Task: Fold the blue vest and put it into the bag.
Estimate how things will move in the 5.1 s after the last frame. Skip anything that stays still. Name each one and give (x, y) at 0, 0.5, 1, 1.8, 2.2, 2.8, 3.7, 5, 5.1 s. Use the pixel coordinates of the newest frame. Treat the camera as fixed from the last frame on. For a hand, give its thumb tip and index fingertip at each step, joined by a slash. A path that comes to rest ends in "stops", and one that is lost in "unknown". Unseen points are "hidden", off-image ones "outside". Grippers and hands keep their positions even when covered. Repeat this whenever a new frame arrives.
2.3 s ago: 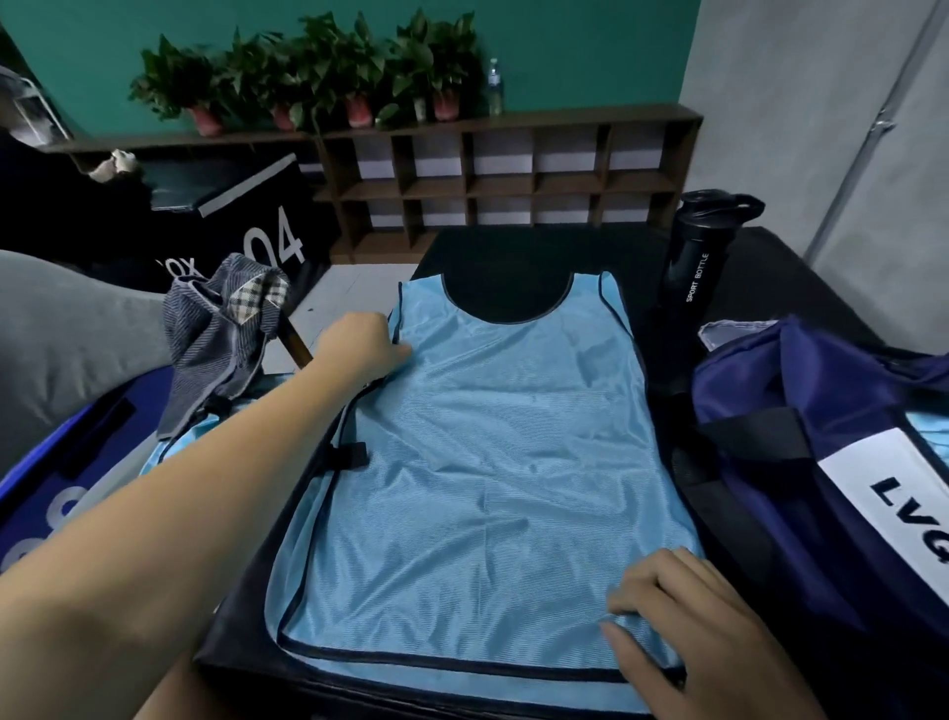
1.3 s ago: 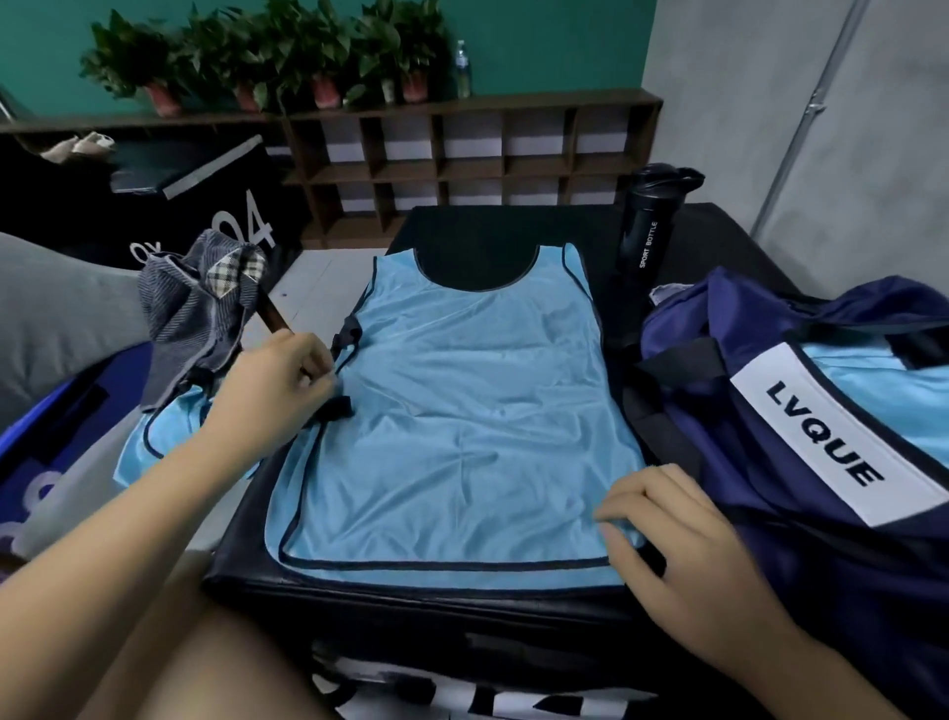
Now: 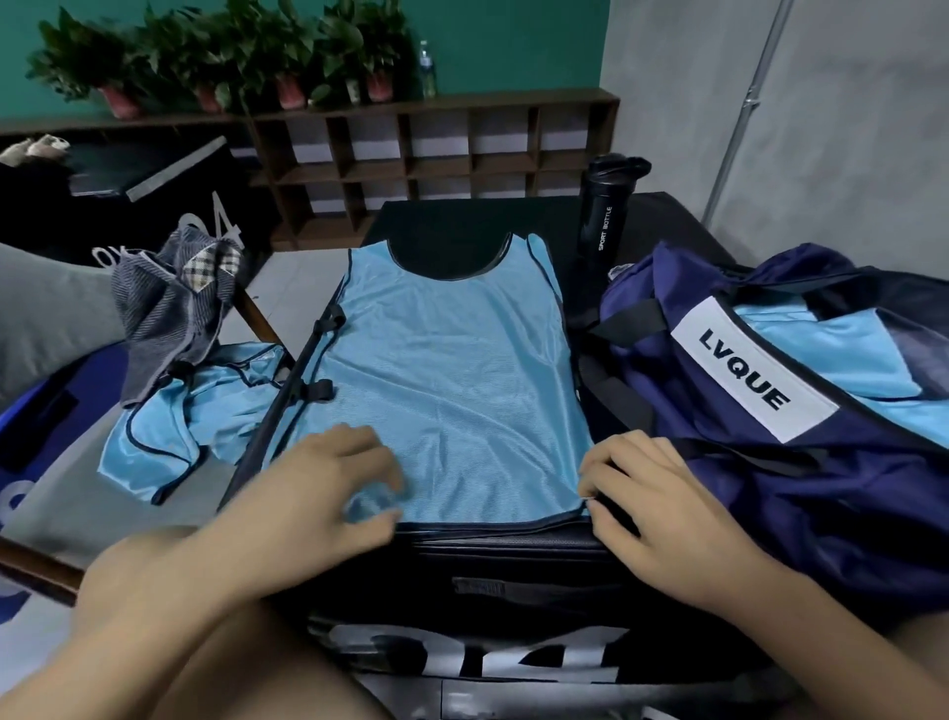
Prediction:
light blue vest with black trim: (442, 389) (433, 388) (432, 385) (444, 386) (456, 380) (463, 378) (457, 367) (428, 349) (426, 346)
left hand: (397, 519)/(399, 501) (557, 541)/(540, 516) (534, 507)/(527, 501) (497, 421)/(507, 426) (441, 335)/(441, 342) (435, 335)/(432, 342) (389, 264)/(392, 269) (323, 173)/(314, 176) (318, 183)/(309, 186)
right hand: (597, 503)/(593, 502) (586, 517)/(598, 506) (552, 501)/(557, 481) (600, 387)/(570, 380) (544, 248)/(551, 255) (509, 267)/(518, 272) (544, 249)/(545, 239) (507, 183)/(509, 172) (506, 190)/(506, 180)

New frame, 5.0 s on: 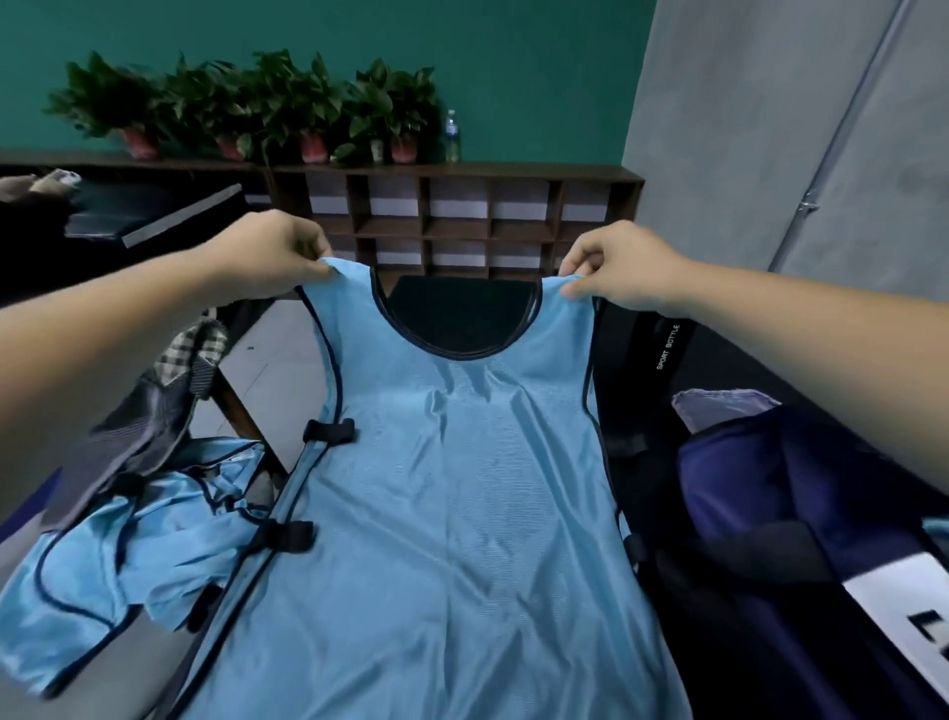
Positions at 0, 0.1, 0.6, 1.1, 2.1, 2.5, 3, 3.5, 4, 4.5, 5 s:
light blue vest with black trim: (452, 512) (451, 516) (446, 598) (453, 604) (450, 608) (447, 599) (439, 593) (460, 577) (466, 594) (474, 603) (465, 589)
left hand: (337, 269)/(326, 273) (329, 286)/(317, 290) (275, 434)/(257, 439) outside (238, 608)/(219, 602) (260, 593)/(222, 600) (315, 465)/(285, 474) (416, 422)/(408, 414) (424, 480)/(421, 452) outside outside
right hand: (565, 297)/(569, 284) (567, 309)/(569, 299) (595, 465)/(594, 453) (645, 707)/(604, 681) (675, 683)/(635, 669) (691, 660)/(653, 652) outside outside outside outside outside

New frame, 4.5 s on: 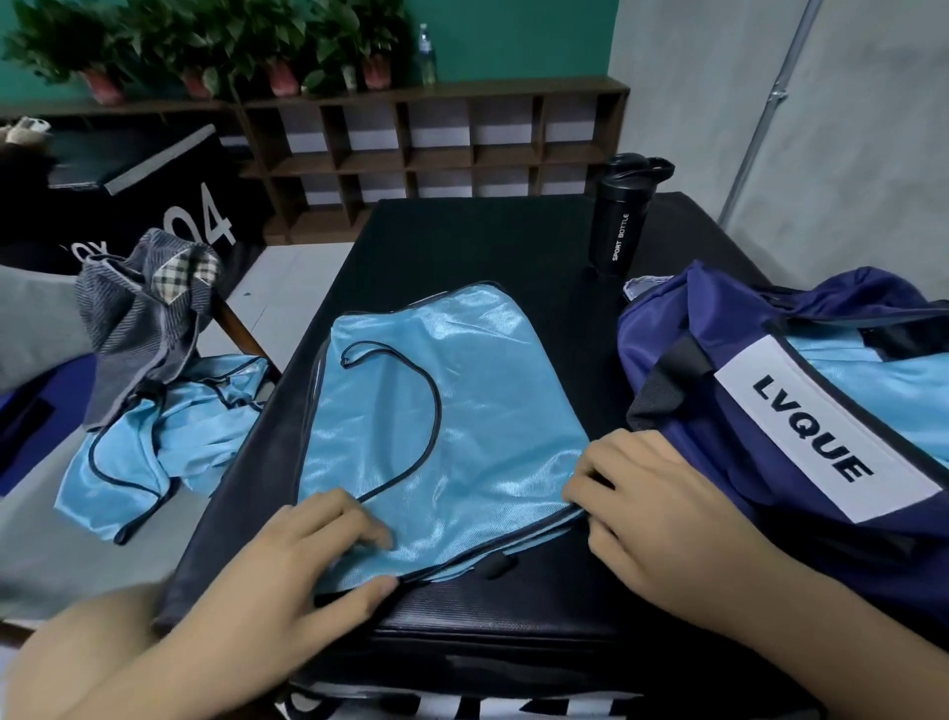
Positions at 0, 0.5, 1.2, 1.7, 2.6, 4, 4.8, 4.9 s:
light blue vest with black trim: (442, 438) (433, 435) (418, 454) (422, 413) (430, 406) (400, 404) (418, 385) (424, 388)
left hand: (391, 597)/(392, 563) (326, 595)/(335, 581) (296, 502)/(293, 493) (322, 361)/(307, 370) (416, 406)/(429, 375) (315, 370)/(293, 388) (413, 336)/(406, 313) (435, 344)/(425, 316)
right hand: (604, 518)/(594, 512) (578, 546)/(568, 529) (570, 508)/(538, 477) (499, 335)/(497, 304) (449, 389)/(436, 356) (458, 362)/(476, 317) (457, 355)/(471, 323) (462, 351)/(471, 324)

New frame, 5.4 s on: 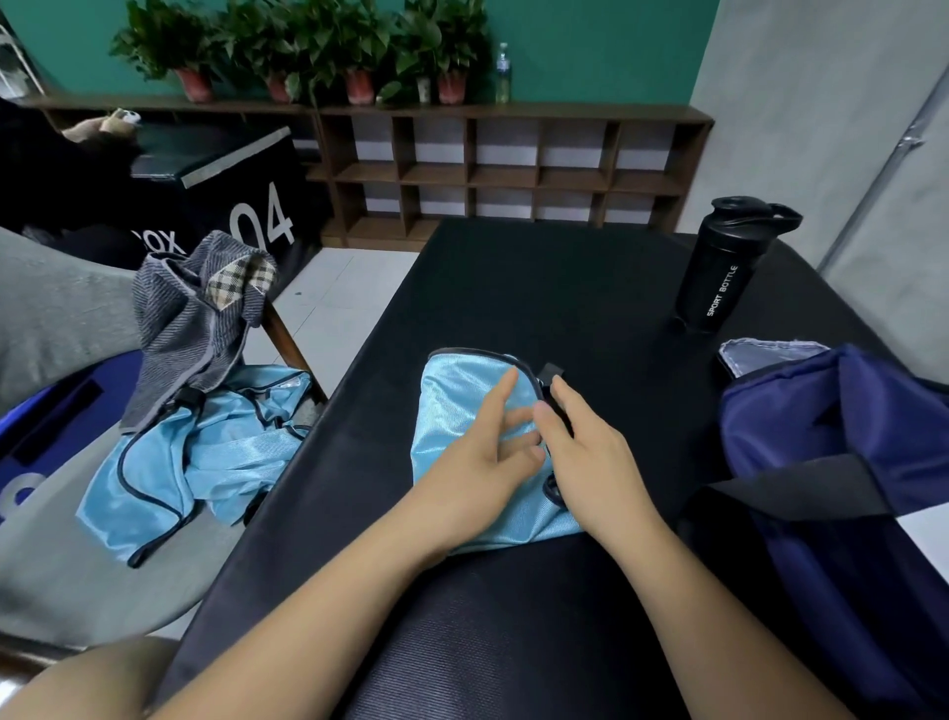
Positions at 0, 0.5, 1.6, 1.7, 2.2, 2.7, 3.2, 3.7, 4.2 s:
light blue vest with black trim: (486, 445) (485, 447) (487, 428) (491, 429) (489, 448) (494, 468) (491, 471) (485, 460) outside
left hand: (538, 443)/(516, 364) (495, 501)/(495, 481) (459, 447)/(449, 456) (460, 426)/(451, 429) (439, 403)/(442, 423) (439, 412)/(425, 428) (440, 419)/(417, 433) (456, 386)/(442, 400) (768, 308)/(705, 306)
right hand: (541, 404)/(552, 373) (509, 459)/(500, 432) (522, 449)/(531, 452) (531, 430)/(536, 441) (522, 427)/(543, 434) (543, 420)/(556, 443) (547, 428)/(559, 423) (508, 400)/(505, 342) (820, 393)/(778, 314)

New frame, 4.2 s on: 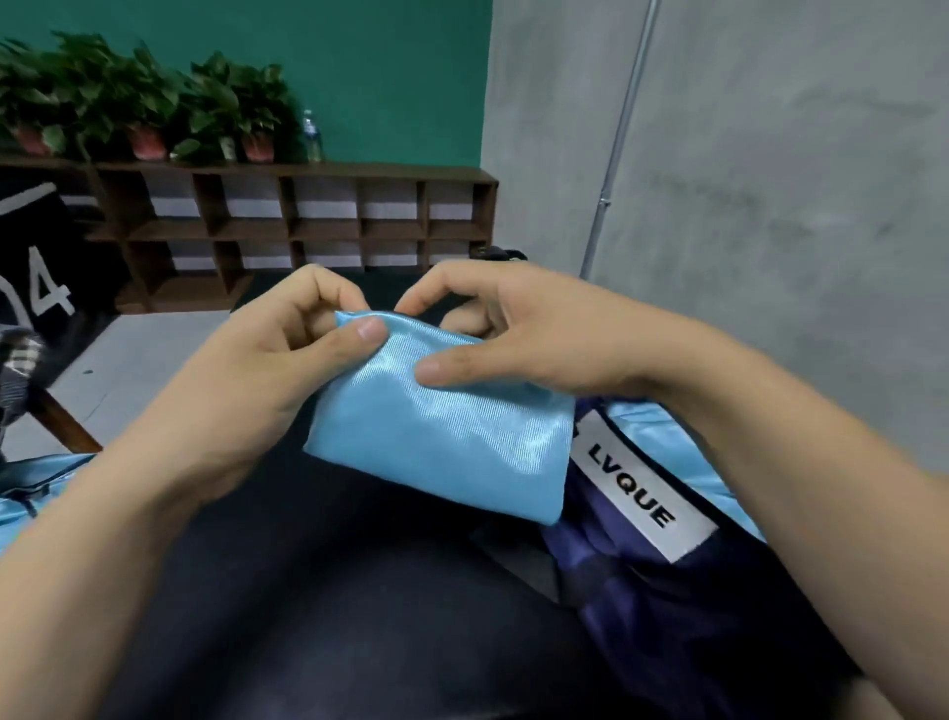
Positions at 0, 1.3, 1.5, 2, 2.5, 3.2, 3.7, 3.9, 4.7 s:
light blue vest with black trim: (445, 420) (745, 478) (739, 476) (702, 451) (701, 460) stops
left hand: (390, 327)/(366, 330) (766, 552)/(738, 538) (761, 575)/(746, 554) (799, 532)/(729, 543) (764, 498)/(681, 512) (300, 482)/(305, 477) outside outside outside
right hand: (425, 370)/(415, 329) (717, 455)/(700, 441) (717, 445)/(702, 430) (726, 537)/(712, 518) (762, 505)/(761, 467) (330, 457)/(349, 456) (187, 558)/(195, 535) (189, 560)/(195, 542) (200, 559)/(202, 546)

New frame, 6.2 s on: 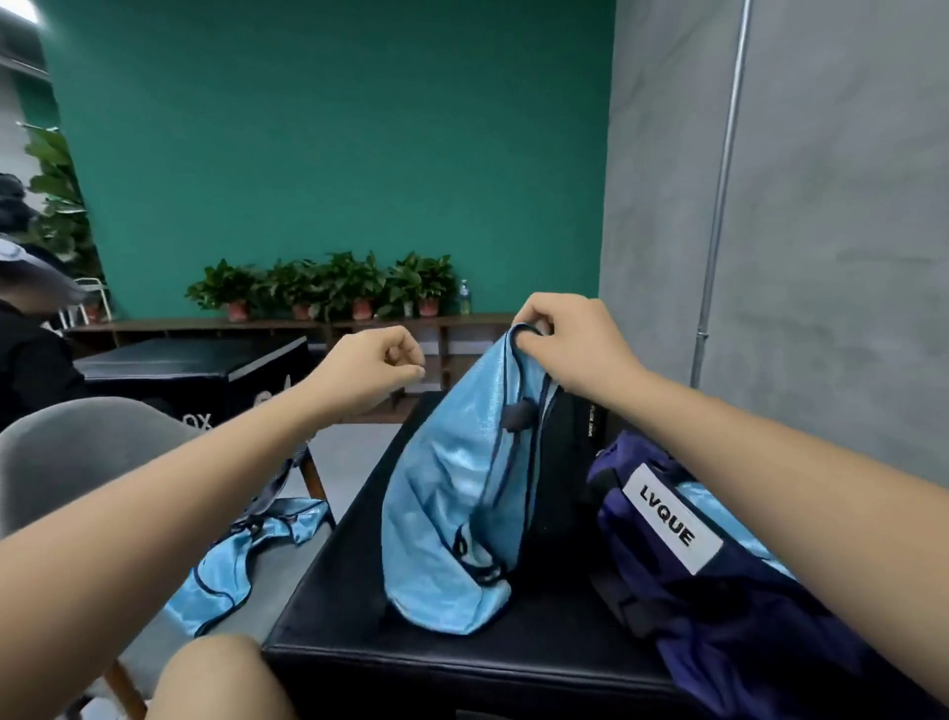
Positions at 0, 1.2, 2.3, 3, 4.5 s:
light blue vest with black trim: (463, 490) (510, 459) (448, 503) (469, 507) (483, 511)
left hand: (421, 370)/(418, 369) (461, 498)/(457, 506) (430, 367)/(428, 385) (401, 396)/(404, 405) (347, 565)/(346, 559)
right hand: (527, 335)/(520, 339) (564, 273)/(561, 283) (449, 521)/(445, 516) (504, 426)/(510, 440) (530, 356)/(527, 352)

